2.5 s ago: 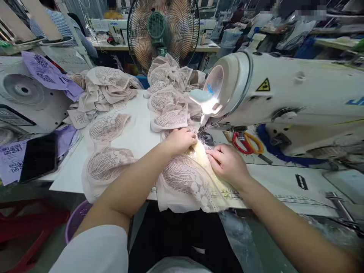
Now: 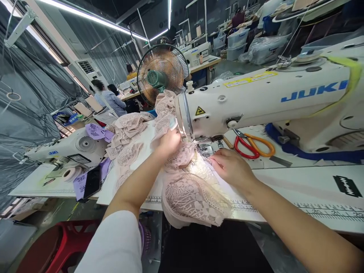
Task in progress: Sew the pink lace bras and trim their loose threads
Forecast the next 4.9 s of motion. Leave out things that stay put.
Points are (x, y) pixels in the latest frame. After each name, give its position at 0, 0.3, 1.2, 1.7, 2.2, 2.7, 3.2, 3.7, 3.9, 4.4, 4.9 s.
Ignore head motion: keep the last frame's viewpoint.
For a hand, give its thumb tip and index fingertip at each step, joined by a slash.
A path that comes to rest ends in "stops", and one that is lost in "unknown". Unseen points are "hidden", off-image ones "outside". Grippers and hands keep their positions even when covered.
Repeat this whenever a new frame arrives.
pink lace bra: (188, 182) (183, 183) (180, 168) (182, 170) (185, 170) (185, 167) (183, 164) (182, 160) (183, 158) (185, 156) (184, 151)
left hand: (180, 143)/(182, 145) (203, 193)/(202, 189) (185, 160)/(192, 157) (197, 163)/(199, 162) (197, 163)/(199, 161) (196, 163)/(199, 164) (197, 187)/(196, 163) (189, 177)/(186, 157) (187, 172)/(184, 156) (185, 167)/(184, 150) (182, 160)/(181, 143)
right hand: (213, 159)/(210, 166) (213, 159)/(210, 164) (203, 177)/(207, 184) (204, 177)/(206, 180) (207, 173)/(207, 176) (207, 171)/(206, 174) (207, 171)/(208, 175) (208, 172)/(208, 172) (207, 171)/(206, 168) (204, 170)/(205, 164) (203, 169)/(205, 168)

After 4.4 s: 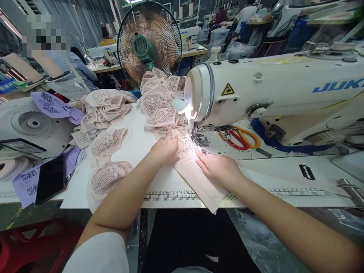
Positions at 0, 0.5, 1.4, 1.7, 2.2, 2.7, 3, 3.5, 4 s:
pink lace bra: (181, 146) (181, 140) (179, 131) (176, 129) (174, 127) (173, 126) (171, 125) (171, 121) (171, 121)
left hand: (178, 158)/(177, 140) (174, 150)/(173, 131) (173, 136)/(174, 129) (201, 169)/(196, 165) (192, 160)/(192, 158) (188, 154)/(190, 154) (187, 153)/(189, 153) (184, 147)/(187, 144) (171, 156)/(173, 154)
right hand: (198, 160)/(196, 155) (198, 160)/(197, 158) (200, 163)/(199, 162) (205, 168)/(208, 172) (203, 166)/(201, 165) (198, 162)/(196, 153) (199, 162)/(197, 153) (199, 162)/(197, 155) (200, 163)/(196, 159)

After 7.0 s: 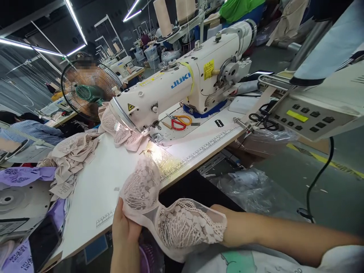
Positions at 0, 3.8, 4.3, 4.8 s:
pink lace bra: (156, 209) (185, 187) (180, 187) (172, 183)
left hand: (120, 195)/(127, 185) (159, 153)/(157, 149) (154, 152)/(155, 153) (160, 154)/(160, 159)

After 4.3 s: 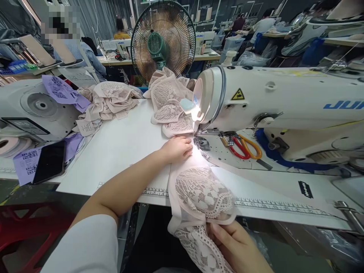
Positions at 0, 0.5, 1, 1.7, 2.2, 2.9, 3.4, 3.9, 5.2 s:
pink lace bra: (196, 209) (190, 198) (183, 192) (179, 188) (177, 184) (175, 183) (172, 179) (173, 179) (173, 170)
left hand: (191, 153)/(189, 153) (203, 163)/(195, 165) (204, 172)/(195, 166) (201, 167)/(194, 153) (199, 161)/(193, 146) (187, 164)/(189, 162) (177, 159)/(183, 163) (197, 172)/(195, 170) (188, 151)/(190, 150)
right hand: (212, 220)/(197, 213) (207, 205)/(192, 197) (195, 194)/(181, 181) (192, 190)/(179, 179) (189, 186)/(179, 177) (184, 189)/(171, 177) (211, 172)/(201, 168) (210, 177)/(200, 171) (208, 166)/(199, 150)

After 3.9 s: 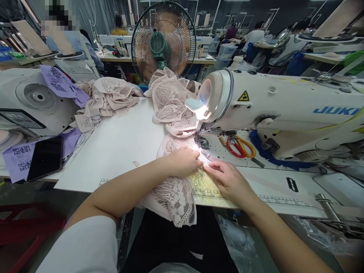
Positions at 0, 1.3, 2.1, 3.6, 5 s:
pink lace bra: (175, 176) (174, 168) (170, 161) (179, 157) (183, 154)
left hand: (198, 169)/(196, 168) (189, 149)/(190, 149) (180, 140)/(181, 139) (189, 156)/(187, 160) (191, 171)/(188, 148)
right hand: (211, 173)/(201, 168) (208, 164)/(199, 149) (193, 185)/(198, 192) (200, 169)/(193, 165) (202, 159)/(199, 160)

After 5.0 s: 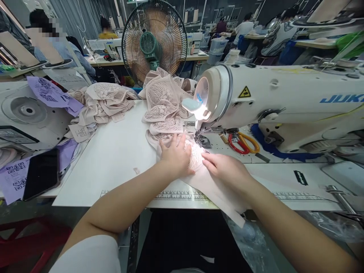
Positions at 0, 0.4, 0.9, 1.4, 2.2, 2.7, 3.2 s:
pink lace bra: (185, 155) (183, 153) (183, 147) (182, 137) (182, 133) (180, 134) (178, 128)
left hand: (194, 173)/(189, 149) (187, 168)/(185, 142) (183, 160)/(183, 136) (178, 148)/(183, 128) (174, 134)/(182, 122) (205, 174)/(200, 167) (196, 164)/(198, 166)
right hand: (205, 160)/(201, 161) (207, 163)/(208, 169) (212, 165)/(206, 163) (212, 167)/(200, 148) (215, 171)/(202, 160) (212, 179)/(207, 168) (208, 170)/(203, 161)

